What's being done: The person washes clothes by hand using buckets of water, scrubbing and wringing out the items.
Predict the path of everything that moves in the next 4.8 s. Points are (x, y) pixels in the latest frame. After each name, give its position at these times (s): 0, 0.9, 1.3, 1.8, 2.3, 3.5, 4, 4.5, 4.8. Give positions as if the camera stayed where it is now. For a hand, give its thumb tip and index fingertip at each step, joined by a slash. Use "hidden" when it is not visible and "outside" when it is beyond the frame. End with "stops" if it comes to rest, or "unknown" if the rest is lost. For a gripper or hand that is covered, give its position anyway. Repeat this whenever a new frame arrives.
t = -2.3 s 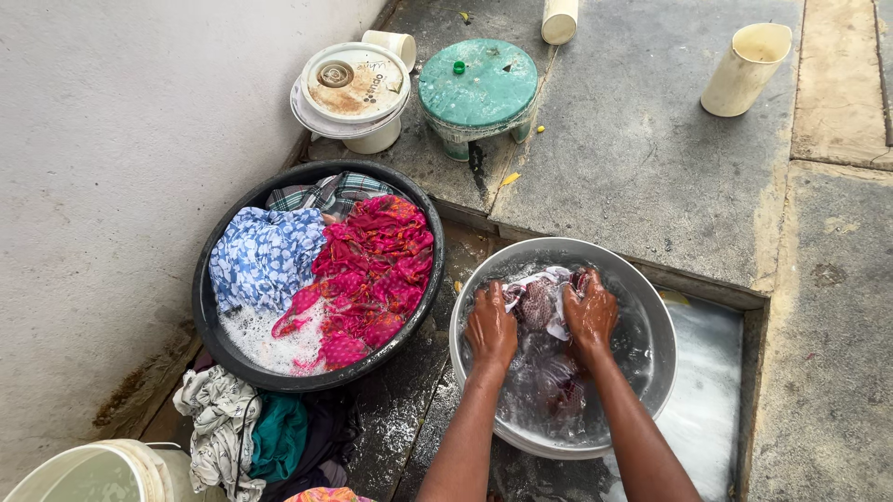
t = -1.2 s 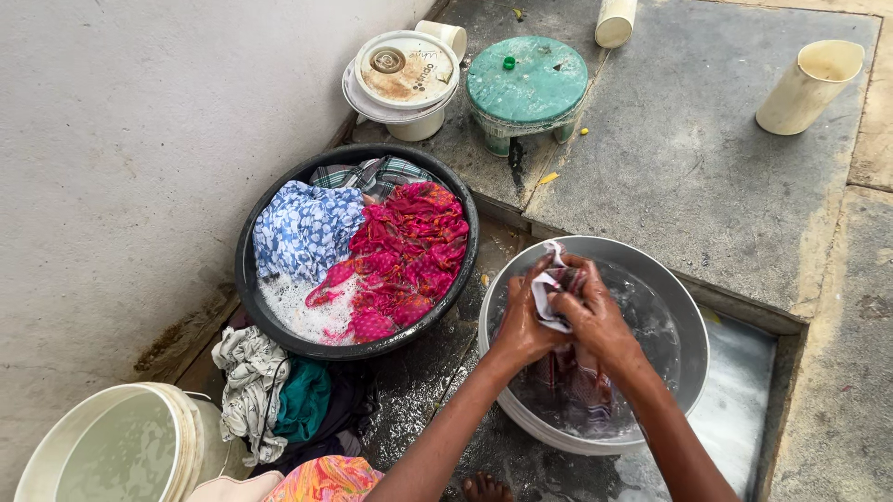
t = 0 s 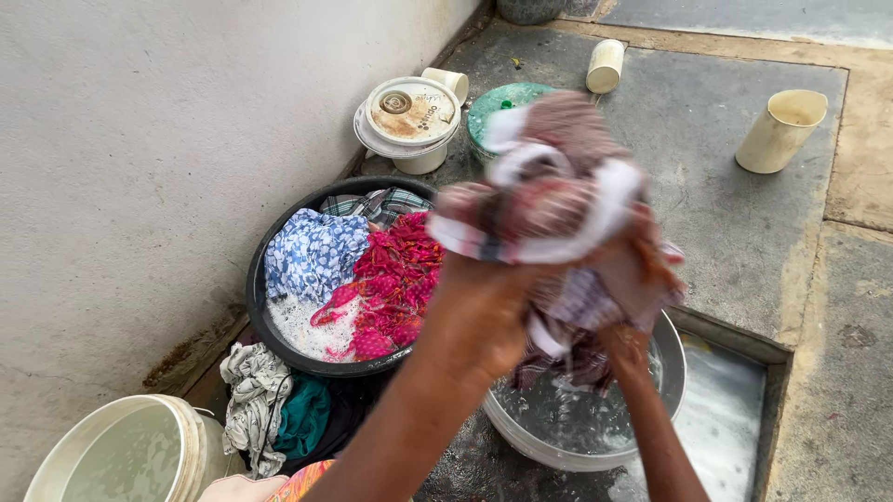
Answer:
maroon and white checked cloth: (561, 223) (631, 257) (613, 311) (551, 344) (578, 321) (514, 244) (408, 216) (161, 282) (26, 364)
left hand: (577, 250)/(555, 181) (533, 358)/(593, 409) (476, 311)/(543, 277) (505, 259)/(507, 234) (566, 257)/(571, 238) (448, 235)/(471, 231) (329, 274)/(295, 222) (214, 296)/(79, 265) (21, 355)/outside
right hand: (574, 324)/(628, 267) (703, 186)/(797, 153) (698, 311)/(767, 272) (583, 496)/(576, 365) (622, 425)/(616, 401) (600, 252)/(558, 292) (427, 166)/(347, 120) (167, 227)/(39, 242) outside

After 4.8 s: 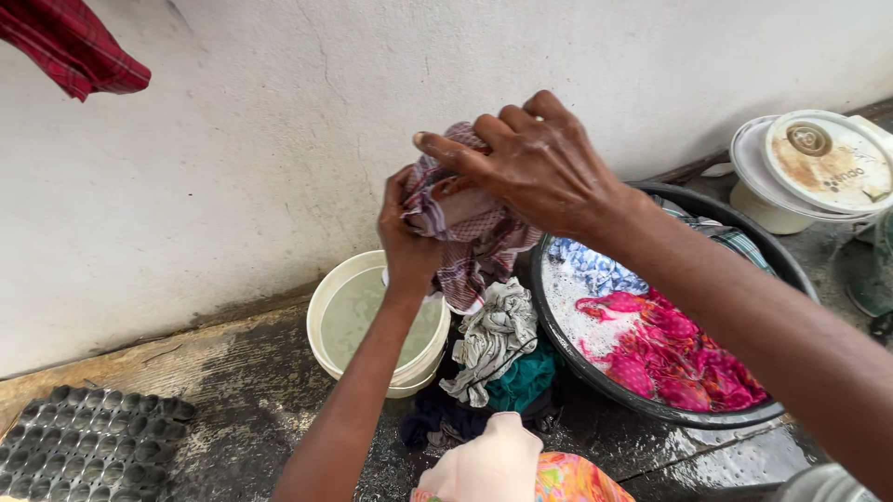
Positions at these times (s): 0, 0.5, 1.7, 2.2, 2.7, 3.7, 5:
maroon and white checked cloth: (467, 220) (364, 276) (387, 309) (391, 304) (391, 309) (395, 310) (342, 283)
left hand: (455, 205)/(425, 169) (342, 275)/(332, 260) (369, 326)/(363, 309) (389, 340)/(384, 290) (381, 323)/(378, 290) (393, 340)/(390, 322) (346, 308)/(316, 264)
right hand: (481, 156)/(418, 138) (392, 255)/(362, 215) (404, 318)/(399, 285) (420, 320)/(403, 293) (403, 306)/(398, 288) (416, 331)/(405, 305) (379, 255)/(326, 279)

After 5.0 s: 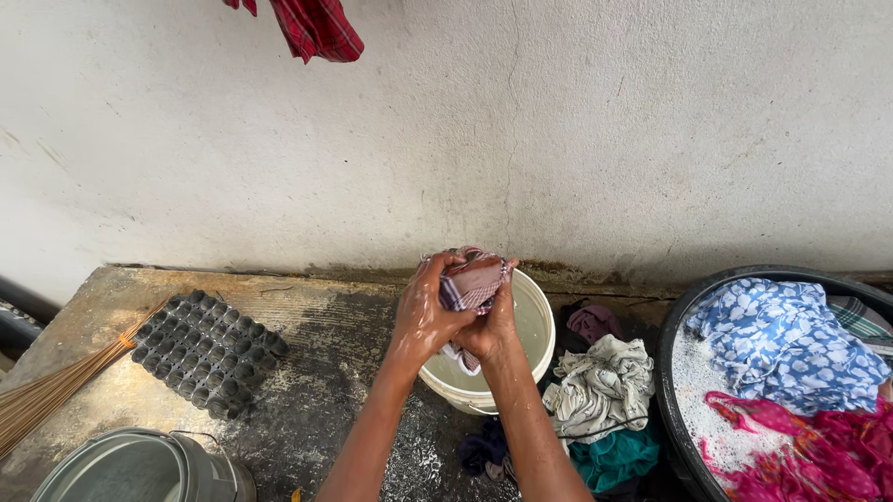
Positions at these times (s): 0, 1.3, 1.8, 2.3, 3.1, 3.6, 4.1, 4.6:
maroon and white checked cloth: (472, 286) (437, 252) (468, 275) (473, 278) (535, 210) (502, 240) (483, 262) (484, 255)
left hand: (474, 315)/(459, 260) (365, 192)/(377, 170) (470, 237)/(446, 198) (485, 259)/(455, 220) (559, 219)/(543, 191) (482, 230)/(461, 171) (448, 233)/(437, 218) (445, 207)/(447, 211)
right hand: (513, 269)/(451, 274) (523, 257)/(459, 251) (459, 324)/(500, 288) (461, 327)/(507, 285) (499, 267)/(442, 276) (586, 237)/(543, 236) (562, 236)/(557, 232) (543, 224)/(564, 215)

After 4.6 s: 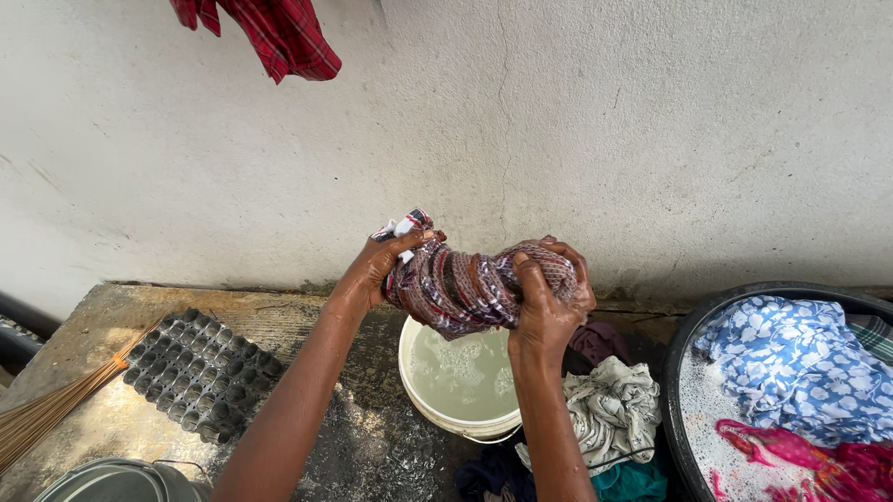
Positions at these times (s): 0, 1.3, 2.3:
maroon and white checked cloth: (467, 286) (480, 321) (473, 294)
left hand: (428, 235)/(433, 237) (529, 290)/(524, 278) (336, 255)/(379, 241)
right hand: (526, 257)/(549, 247) (428, 409)/(416, 384) (544, 308)/(556, 246)

